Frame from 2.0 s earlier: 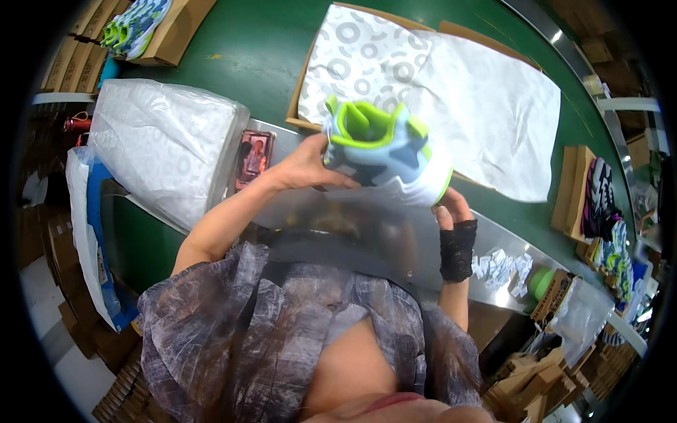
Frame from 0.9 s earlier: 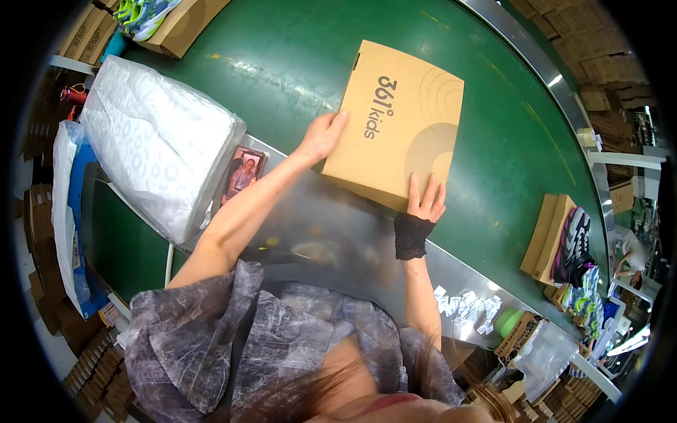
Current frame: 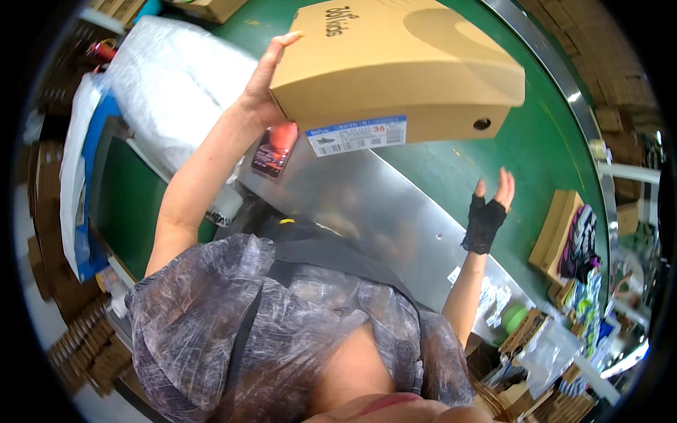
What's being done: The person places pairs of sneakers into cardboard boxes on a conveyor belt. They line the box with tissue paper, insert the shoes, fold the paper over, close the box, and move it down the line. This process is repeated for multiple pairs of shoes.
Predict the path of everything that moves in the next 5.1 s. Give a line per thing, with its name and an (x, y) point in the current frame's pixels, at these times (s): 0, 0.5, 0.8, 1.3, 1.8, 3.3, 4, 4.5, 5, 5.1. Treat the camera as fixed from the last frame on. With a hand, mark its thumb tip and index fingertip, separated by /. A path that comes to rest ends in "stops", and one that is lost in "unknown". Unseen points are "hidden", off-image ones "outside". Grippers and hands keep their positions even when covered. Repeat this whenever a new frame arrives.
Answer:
cardboard shoebox: (394, 76) (131, 147) (133, 235) (133, 235) hidden hidden hidden hidden hidden hidden
black and purple sneaker: (579, 243) (579, 243) (579, 243) (579, 243) (579, 243) (579, 243) (579, 243) (568, 226) (438, 244) (401, 251)
black and purple sneaker: hidden hidden hidden (589, 251) (589, 251) (589, 251) (589, 251) (586, 236) (482, 234) (433, 226)
small white desiccant packet: hidden hidden hidden hidden hidden (450, 263) (450, 250) (448, 268) (488, 207) (484, 197)
left hand: (292, 33)/(329, 48) (109, 194)/(126, 167) (187, 180)/(201, 167) (350, 206)/(353, 182) (342, 200)/(346, 175) (446, 257)/(444, 257) (447, 256)/(446, 242) (438, 281)/(452, 247) (510, 206)/(511, 189) (476, 203)/(466, 190)
right hand: (483, 183)/(504, 170) (450, 211)/(460, 208) (451, 212)/(457, 211) (408, 233)/(421, 228) (448, 259)/(448, 260) (470, 290)/(483, 287) (519, 278)/(535, 276) (559, 251)/(565, 248) (468, 293)/(479, 284) (449, 289)/(459, 271)

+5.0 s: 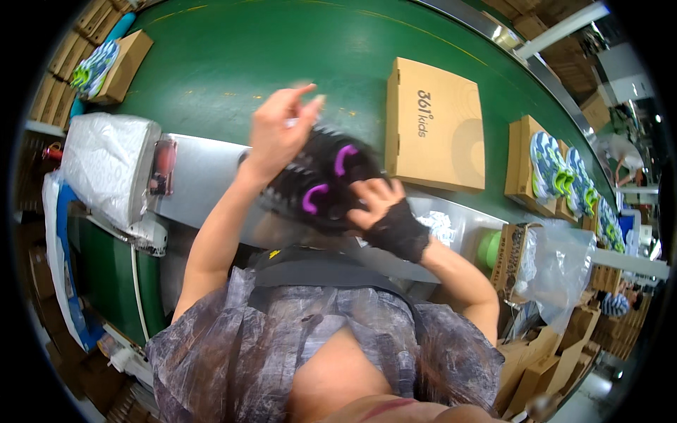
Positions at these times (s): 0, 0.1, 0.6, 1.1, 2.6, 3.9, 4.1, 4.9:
black and purple sneaker: (299, 194) (276, 219) (302, 228) (302, 228) (302, 228) (295, 234) (288, 228) hidden
black and purple sneaker: (333, 159) (283, 178) (294, 185) stops
cardboard shoebox: (436, 125) (436, 125) (364, 112) (181, 64) stops
white patterned tissue sheet: hidden hidden hidden hidden (157, 86) (295, 65) (285, 65) (221, 54)
small white desiccant packet: (291, 123) (289, 119) (283, 107) (279, 99) hidden hidden hidden hidden
left hand: (313, 106)/(308, 91) (324, 135)/(312, 131) (324, 117)/(320, 124) (285, 136)/(277, 128) (189, 27)/(195, 7) (227, 107)/(234, 109) (223, 113)/(229, 118) (252, 92)/(255, 81)
right hand: (357, 232)/(361, 215) (335, 236)/(330, 210) (410, 148)/(428, 120) (401, 138)/(420, 137) (215, 77)/(228, 69) (316, 257)/(321, 242) (306, 246)/(305, 240) (239, 109)/(244, 101)

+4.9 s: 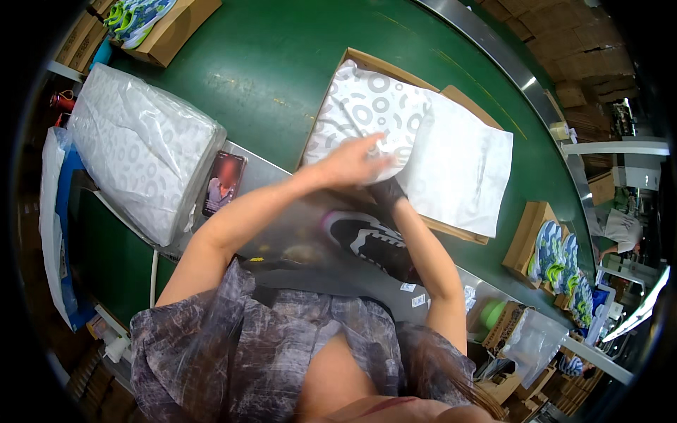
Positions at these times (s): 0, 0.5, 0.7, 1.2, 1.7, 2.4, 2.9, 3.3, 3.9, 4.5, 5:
black and purple sneaker: (370, 241) (370, 241) (391, 251) (385, 207) (381, 132) hidden hidden hidden hidden hidden hidden
cardboard shoebox: (386, 137) (386, 137) (386, 137) (386, 137) (386, 137) (353, 122) (346, 162) (335, 244) (336, 237) (84, 230) (93, 265)
left hand: (385, 161)/(379, 138) (371, 179)/(376, 147) (372, 254)/(387, 214) (356, 235)/(362, 190) (384, 125)/(363, 131) (327, 120)/(321, 117) (325, 127)/(328, 133) (317, 224)/(321, 201) (311, 231)/(302, 203) (89, 287)/(97, 258) (229, 216)/(245, 216)
right hand: (358, 166)/(363, 157) (445, 240)/(455, 233) (445, 260)/(431, 255) (435, 257)/(425, 236) (413, 235)/(405, 226) (399, 209)/(395, 176) (408, 240)/(407, 203) (361, 136)/(378, 126) (354, 132)/(363, 118) (400, 251)/(406, 245) (413, 282)/(420, 280)

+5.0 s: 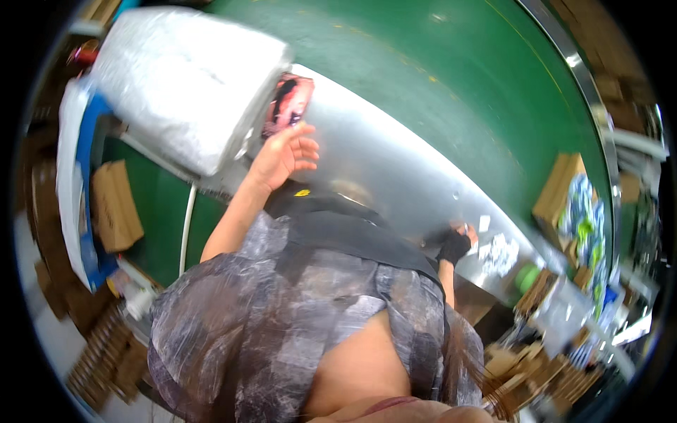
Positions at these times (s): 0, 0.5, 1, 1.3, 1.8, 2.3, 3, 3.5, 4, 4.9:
blue and lime sneaker: (577, 211) (577, 211) (577, 211) (573, 198) (469, 190) (407, 209) stops
blue and lime sneaker: hidden (588, 210) (588, 210) (588, 206) (498, 163) (423, 174) stops
cardboard shoebox: (559, 196) (559, 196) (559, 196) (559, 196) (559, 196) (559, 192) (465, 107) (460, 101) (444, 93) (463, 74)
white patterned tissue sheet: hidden hidden hidden hidden hidden hidden hidden hidden (201, 92) (369, 44)
small white desiccant packet: hidden (408, 194) (380, 171) (376, 166) (456, 110) (438, 144) (433, 123) stops
left hand: (296, 127)/(311, 132) (413, 198)/(415, 193) (389, 169)/(389, 178) (383, 165)/(384, 173) (472, 126)/(467, 127) (444, 146)/(439, 151) (450, 122)/(436, 115) (235, 92)/(217, 82) (215, 93)/(203, 78) (491, 27)/outside
right hand: (461, 225)/(466, 225) (423, 201)/(419, 201) (542, 220)/(555, 219) (563, 218)/(572, 212) (484, 239)/(497, 225) (534, 208)/(550, 198) (515, 198)/(499, 194) (435, 142)/(431, 124) (419, 132)/(412, 116) (473, 64)/(478, 57)

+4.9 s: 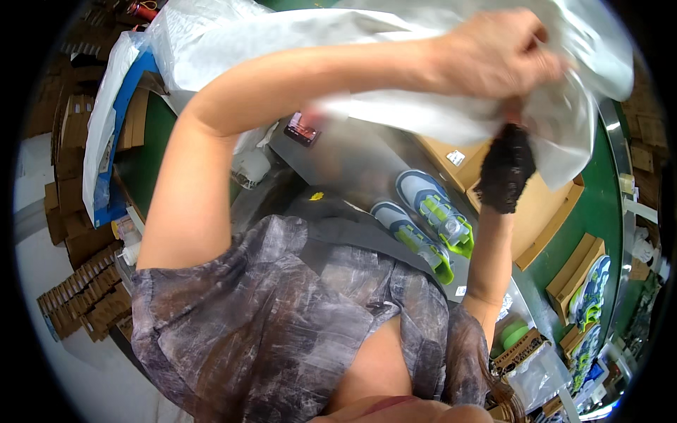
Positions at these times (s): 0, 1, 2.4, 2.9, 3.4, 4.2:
blue and lime sneaker: (413, 239) (413, 239) (609, 159) (620, 204) (432, 106) hidden
white patterned tissue sheet: (402, 69) (492, 148) (471, 79) (482, 102) (513, 108) (498, 126)
left hand: (531, 75)/(527, 42) (410, 60)/(406, 67) (365, 45)/(363, 39) (352, 50)/(351, 44) (445, 58)/(445, 62) (417, 119)/(420, 68)
right hand: (507, 110)/(514, 102) (477, 284)/(494, 281) (614, 211)/(604, 193) (608, 247)/(605, 214) (445, 106)/(440, 115) (475, 206)/(487, 195)

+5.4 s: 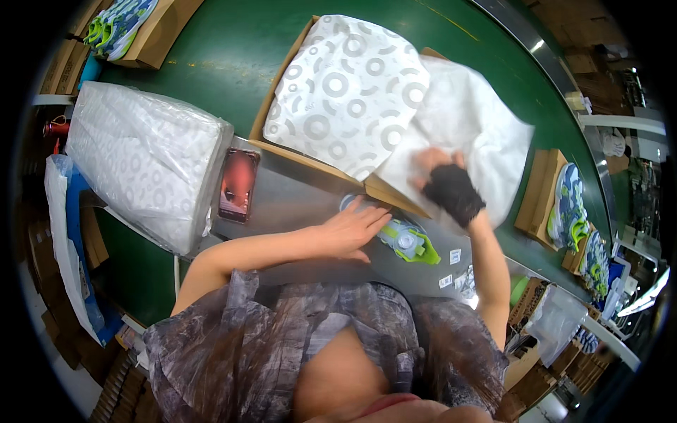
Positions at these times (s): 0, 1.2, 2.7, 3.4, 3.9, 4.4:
blue and lime sneaker: (397, 233) (386, 102) hidden hidden hidden hidden
cardboard shoebox: (349, 127) (392, 98) (149, 155) (131, 403) stops
white patterned tissue sheet: (397, 116) (375, 93) hidden hidden hidden hidden
left hand: (368, 253)/(385, 217) (359, 86)/(370, 100) (91, 234)/(110, 206) (130, 378)/(274, 422) (325, 291)/(384, 321) (403, 245)/(406, 251)
right hand: (417, 176)/(420, 153) (415, 174)/(435, 160) (400, 193)/(413, 183) (394, 201)/(403, 193) (421, 232)/(430, 226) (390, 250)/(400, 236)

